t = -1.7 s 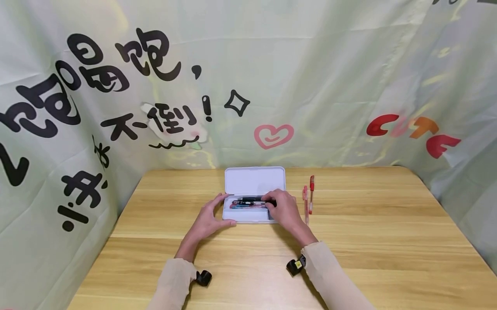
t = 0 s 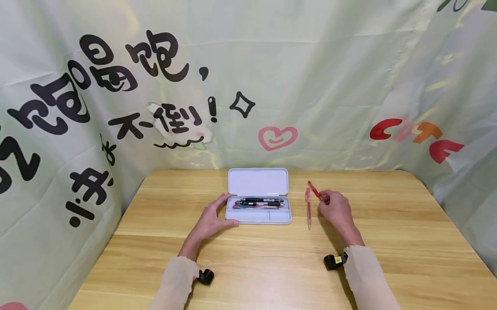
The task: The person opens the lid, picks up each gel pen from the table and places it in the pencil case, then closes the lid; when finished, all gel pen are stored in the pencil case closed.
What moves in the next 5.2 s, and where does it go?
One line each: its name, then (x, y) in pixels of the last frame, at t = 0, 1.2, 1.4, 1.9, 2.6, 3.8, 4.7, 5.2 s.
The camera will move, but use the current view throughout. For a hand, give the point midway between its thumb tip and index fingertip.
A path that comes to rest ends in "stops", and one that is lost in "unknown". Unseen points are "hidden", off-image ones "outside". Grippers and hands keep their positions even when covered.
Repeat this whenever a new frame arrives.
red gel pen: (319, 196) (273, 195) (268, 197) (261, 199) stops
pink gel pen: (308, 208) (308, 208) (308, 208) (308, 208) hidden (312, 204) (281, 200) (265, 203)
right hand: (326, 199) (283, 198) (279, 199) (271, 200) (288, 199) (318, 205) (292, 203) (276, 205)

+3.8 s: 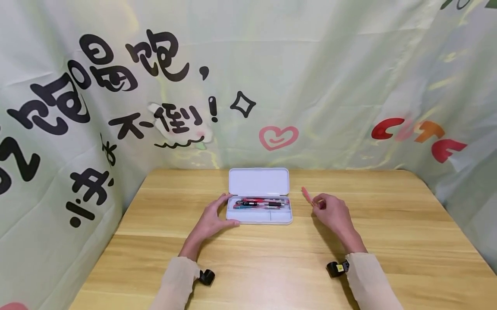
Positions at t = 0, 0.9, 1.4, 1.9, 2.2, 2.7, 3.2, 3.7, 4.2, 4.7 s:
pink gel pen: (313, 204) (282, 201) (266, 203) (263, 204) stops
right hand: (319, 205) (293, 203) (277, 205) (273, 207) (273, 207) (282, 200) (294, 196) stops

